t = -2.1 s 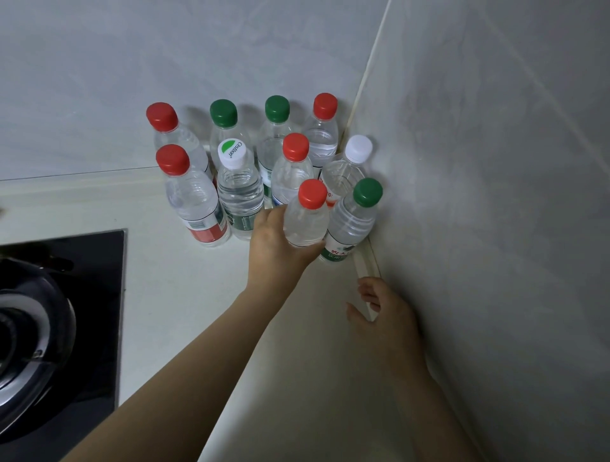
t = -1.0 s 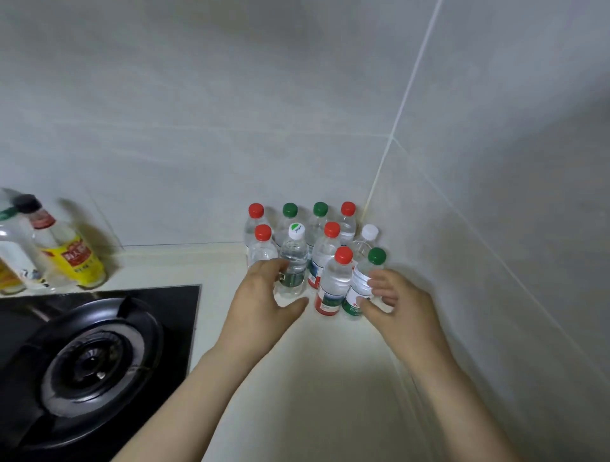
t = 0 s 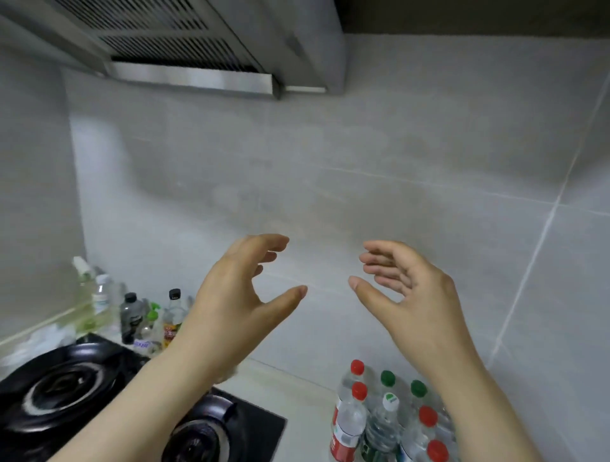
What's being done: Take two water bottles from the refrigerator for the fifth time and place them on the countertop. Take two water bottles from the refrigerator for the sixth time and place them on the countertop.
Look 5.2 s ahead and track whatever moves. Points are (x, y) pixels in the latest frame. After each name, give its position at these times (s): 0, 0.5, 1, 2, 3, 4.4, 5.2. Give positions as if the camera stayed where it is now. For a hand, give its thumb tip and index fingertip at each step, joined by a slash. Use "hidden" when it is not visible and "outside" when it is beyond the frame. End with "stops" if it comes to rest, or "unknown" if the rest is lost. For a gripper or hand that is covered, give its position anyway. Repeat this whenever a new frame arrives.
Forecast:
left hand: (305, 288)/(292, 240) outside unknown
right hand: (352, 281)/(362, 246) (36, 286)/(48, 216) unknown

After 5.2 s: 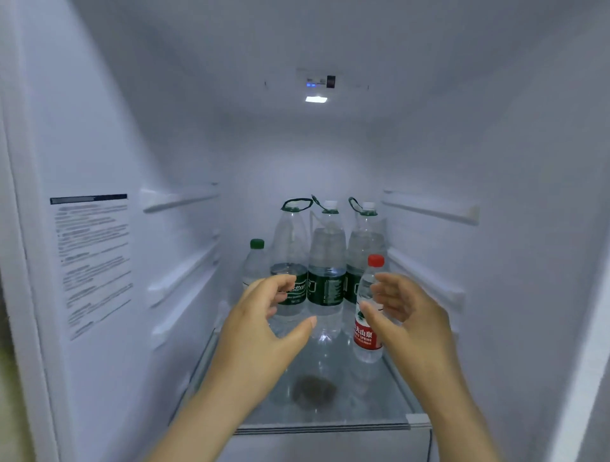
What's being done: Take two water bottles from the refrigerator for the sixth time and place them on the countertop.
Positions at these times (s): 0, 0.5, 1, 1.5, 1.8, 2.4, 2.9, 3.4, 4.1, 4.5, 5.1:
small red-capped water bottle: (370, 310) (370, 310) (372, 306) (349, 307) (333, 304) (334, 305) (335, 304) (336, 312) (367, 370) (468, 342) hidden
small green-capped water bottle: (254, 274) (254, 274) (254, 274) (254, 274) (254, 274) (257, 282) (265, 298) (270, 309) (274, 351) (306, 323) hidden
left hand: (312, 319)/(299, 279) (323, 327)/(314, 298) (313, 338)/(306, 314) (289, 342)/(277, 325) (272, 327)/(247, 314) (268, 319)/(251, 306) (276, 346)/(261, 325) (284, 361)/(269, 336) (303, 419)/(293, 377) (353, 405)/(351, 342) unknown
right hand: (360, 304)/(371, 277) (366, 321)/(381, 300) (349, 331)/(376, 315) (327, 335)/(350, 320) (311, 334)/(334, 318) (312, 334)/(335, 317) (313, 335)/(335, 318) (313, 345)/(335, 324) (325, 413)/(353, 385) (387, 393)/(436, 363) unknown

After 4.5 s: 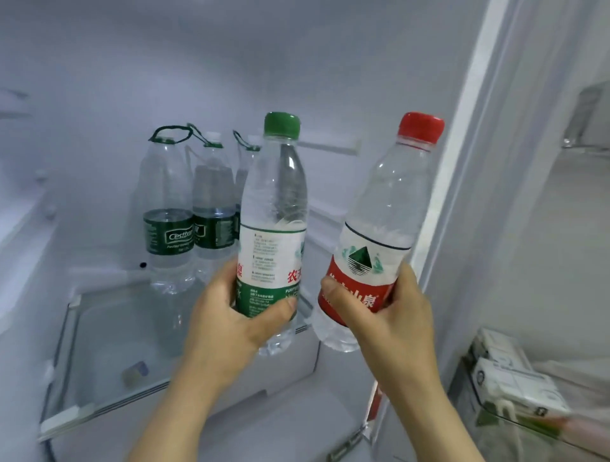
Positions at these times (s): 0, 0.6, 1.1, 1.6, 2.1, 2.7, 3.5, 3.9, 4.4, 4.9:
small red-capped water bottle: (376, 238) outside hidden hidden hidden hidden hidden hidden hidden hidden
small green-capped water bottle: (273, 236) outside outside hidden hidden hidden hidden hidden hidden hidden
left hand: (297, 310)/(280, 262) outside unknown
right hand: (322, 292)/(354, 260) outside unknown

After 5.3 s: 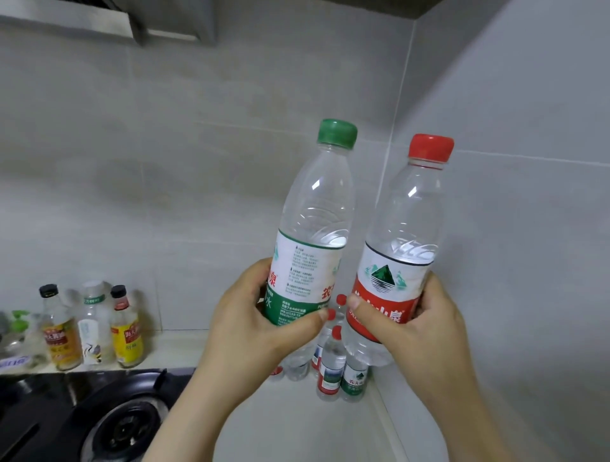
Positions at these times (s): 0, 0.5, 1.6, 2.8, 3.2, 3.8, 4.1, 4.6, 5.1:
small red-capped water bottle: (396, 255) (379, 268) (323, 380) (308, 365) stops
small green-capped water bottle: (309, 248) (310, 267) (263, 366) (252, 389) (252, 387) (265, 371) (273, 369) (276, 369) (276, 363)
left hand: (333, 328)/(312, 274) (329, 320)/(315, 288) (276, 400)/(263, 380) (269, 410)/(253, 393) (270, 407)/(254, 391) (278, 385)/(264, 376) (287, 385)/(271, 385) (289, 389)/(270, 376) (278, 387)/(268, 368)
right hand: (350, 308)/(385, 274) (350, 308)/(369, 277) (301, 412)/(318, 387) (289, 382)/(306, 371) (289, 384)/(308, 371) (310, 412)/(320, 402) (320, 420)/(331, 410) (321, 416)/(330, 404) (322, 391)/(329, 377)

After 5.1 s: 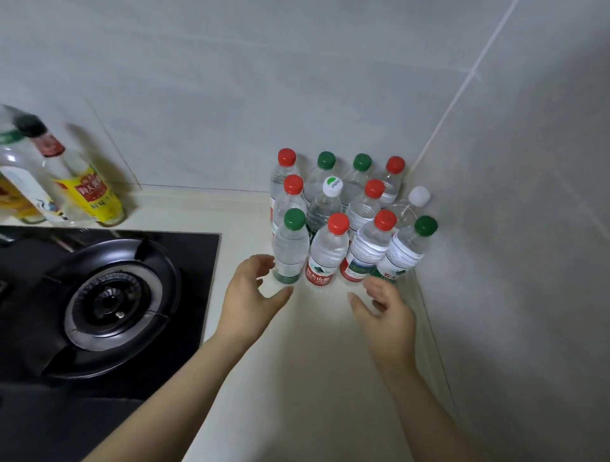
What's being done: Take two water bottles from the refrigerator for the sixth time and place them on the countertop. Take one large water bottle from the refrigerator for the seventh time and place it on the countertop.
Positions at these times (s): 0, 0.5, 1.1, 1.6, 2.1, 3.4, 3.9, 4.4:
left hand: (290, 287)/(276, 261) (270, 169)/(247, 100) unknown
right hand: (351, 297)/(363, 279) (381, 143)/(412, 96) unknown

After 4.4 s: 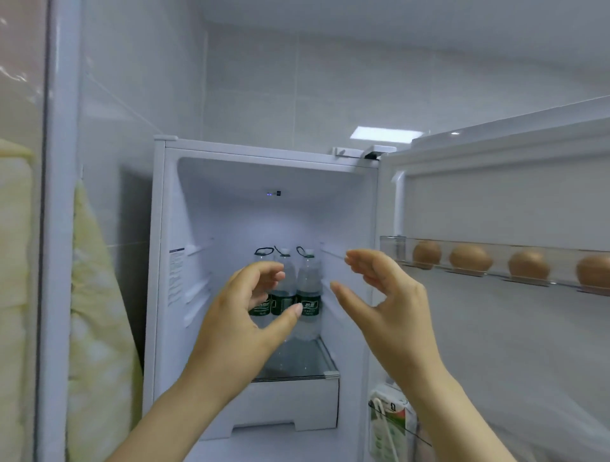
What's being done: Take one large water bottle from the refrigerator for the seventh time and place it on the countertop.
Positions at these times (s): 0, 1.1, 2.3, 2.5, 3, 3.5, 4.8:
large C'estbon water bottle with green handle: (262, 295) (262, 295) (259, 291) (258, 290) (251, 291) (256, 297) (340, 317)
left hand: (299, 309)/(288, 272) (243, 278)/(236, 262) (272, 271)/(254, 263) (268, 272)/(253, 266) (257, 274)/(245, 268) (266, 276)/(254, 270) (337, 278)/(346, 268)
right hand: (330, 285)/(343, 255) (269, 271)/(276, 258) (278, 288)/(284, 278) (271, 298)/(277, 288) (244, 318)/(256, 300) (244, 324)/(257, 312) (306, 374)/(338, 338)

